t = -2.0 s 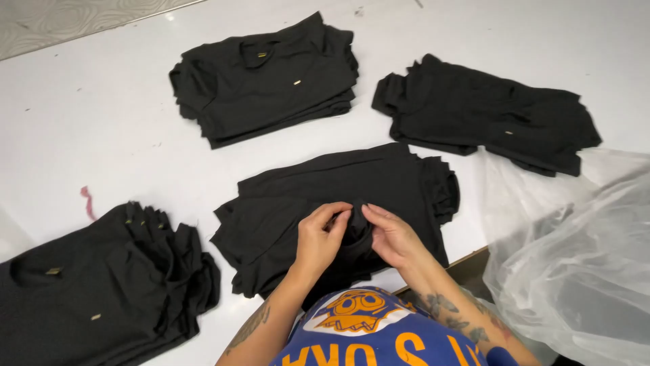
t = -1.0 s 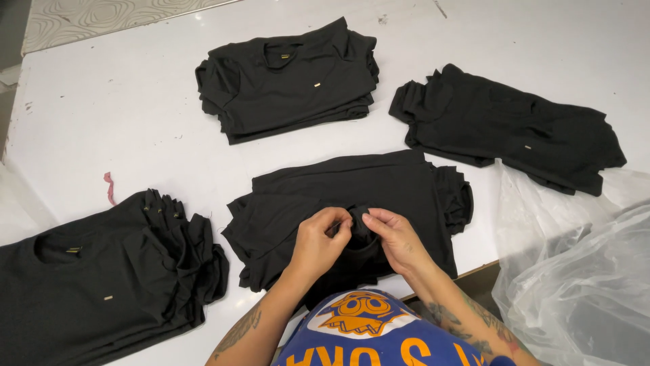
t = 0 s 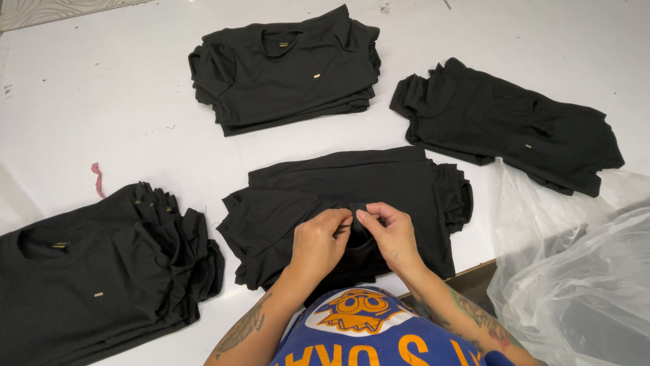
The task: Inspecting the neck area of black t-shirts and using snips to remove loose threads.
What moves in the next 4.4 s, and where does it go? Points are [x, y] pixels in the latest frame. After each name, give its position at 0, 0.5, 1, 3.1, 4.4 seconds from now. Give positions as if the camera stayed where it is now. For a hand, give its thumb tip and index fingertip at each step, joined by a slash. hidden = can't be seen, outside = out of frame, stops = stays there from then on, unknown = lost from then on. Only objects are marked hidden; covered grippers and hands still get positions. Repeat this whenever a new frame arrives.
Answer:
black t-shirt: [350, 230] [353, 231] [356, 231] [333, 229] [97, 132]
small thread snips: [341, 229] [330, 220] [347, 230] hidden hidden
left hand: [345, 221]/[350, 216] [335, 213]/[342, 210] [349, 217]/[353, 213] [282, 262]/[268, 253] outside
right hand: [359, 215]/[359, 212] [365, 208]/[360, 206] [361, 211]/[359, 212] [400, 244]/[414, 237] [118, 157]/[118, 146]

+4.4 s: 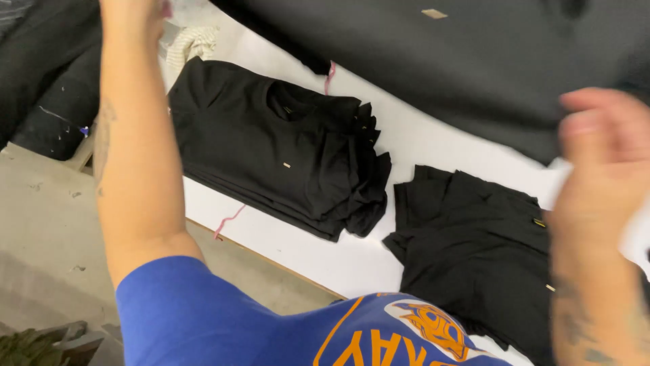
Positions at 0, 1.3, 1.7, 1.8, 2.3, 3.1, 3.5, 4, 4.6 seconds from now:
black t-shirt: [457, 56] [273, 153] stops
black t-shirt: [493, 259] [493, 259] [493, 259] [493, 259] [502, 279] [503, 288] [503, 288] [513, 296] [512, 297]
small thread snips: hidden hidden hidden hidden [592, 226] [581, 266] [592, 267] [594, 285] [596, 306]
left hand: outside/[181, 0] [520, 239]/[523, 232] [569, 225]/[570, 215] [563, 226]/[561, 219] [616, 245]/[608, 241] [620, 279]/[604, 280] [621, 290]/[614, 288] [615, 314]/[623, 311] [590, 306]/[619, 306]

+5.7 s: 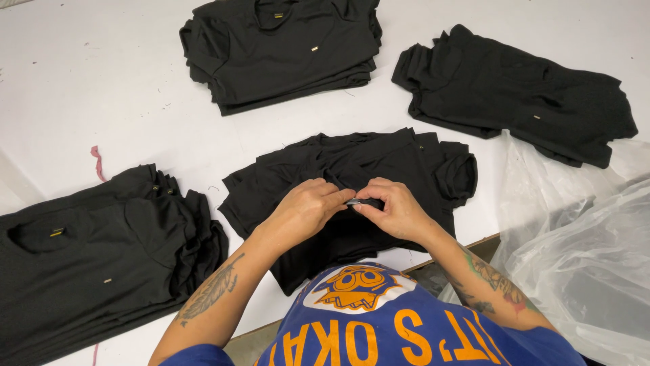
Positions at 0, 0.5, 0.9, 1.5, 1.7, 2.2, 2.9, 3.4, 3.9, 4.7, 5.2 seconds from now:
small thread snips: [349, 202] [342, 207] [337, 210] [341, 205] [335, 201] [348, 208] [341, 199] [349, 202] [349, 203] [351, 203] [327, 207]
left hand: [346, 207]/[353, 195] [344, 197]/[349, 180] [353, 204]/[356, 196] [351, 201]/[352, 198] [346, 199]/[348, 198] [351, 200]/[353, 193] [343, 207]/[341, 187] [346, 208]/[348, 193] [346, 210]/[346, 193] [343, 210]/[346, 196] [341, 204]/[340, 199]
right hand: [359, 207]/[356, 204] [360, 201]/[358, 198] [363, 196]/[362, 193] [360, 199]/[358, 196] [360, 197]/[360, 196] [360, 196]/[360, 195] [358, 195]/[357, 194] [356, 200]/[355, 199] [355, 202]/[352, 196] [354, 213]/[350, 198] [358, 199]/[356, 186]

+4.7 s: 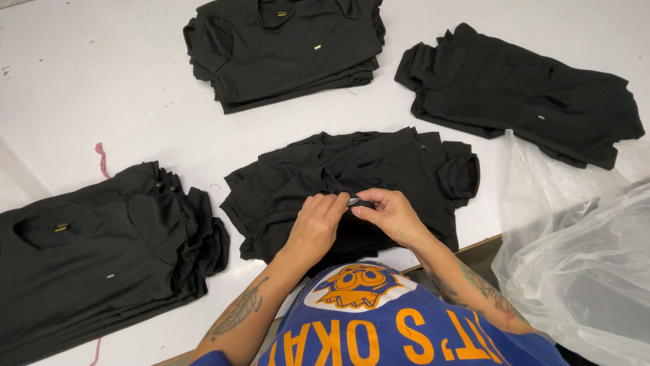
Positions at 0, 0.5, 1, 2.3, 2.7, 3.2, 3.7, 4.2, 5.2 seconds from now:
small thread snips: [352, 202] [328, 206] [332, 209] [348, 232] [345, 202] [347, 202] [345, 202] [347, 203] [313, 205]
left hand: [344, 208]/[347, 195] [343, 203]/[342, 197] [344, 204]/[345, 196] [358, 225]/[360, 223] [341, 210]/[341, 195] [341, 209]/[345, 197] [341, 209]/[342, 195] [341, 210]/[345, 197] [336, 202]/[337, 195]
right hand: [356, 212]/[352, 197] [360, 198]/[358, 185] [358, 201]/[354, 182] [361, 194]/[369, 167] [362, 195]/[367, 170] [364, 196]/[367, 171] [362, 199]/[363, 175] [362, 202]/[362, 179] [351, 200]/[344, 196]

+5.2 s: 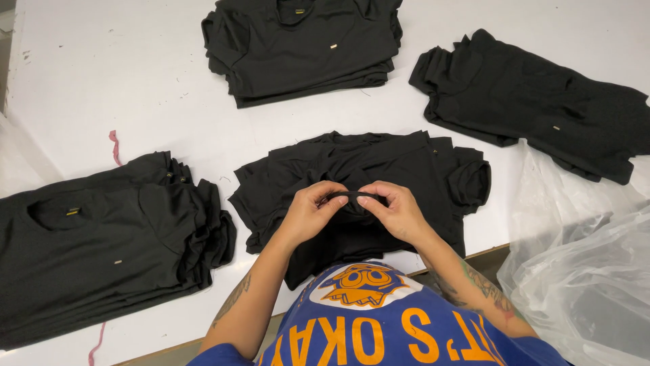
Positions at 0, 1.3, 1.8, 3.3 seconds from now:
small thread snips: [324, 201] [349, 203] [351, 204] [356, 202]

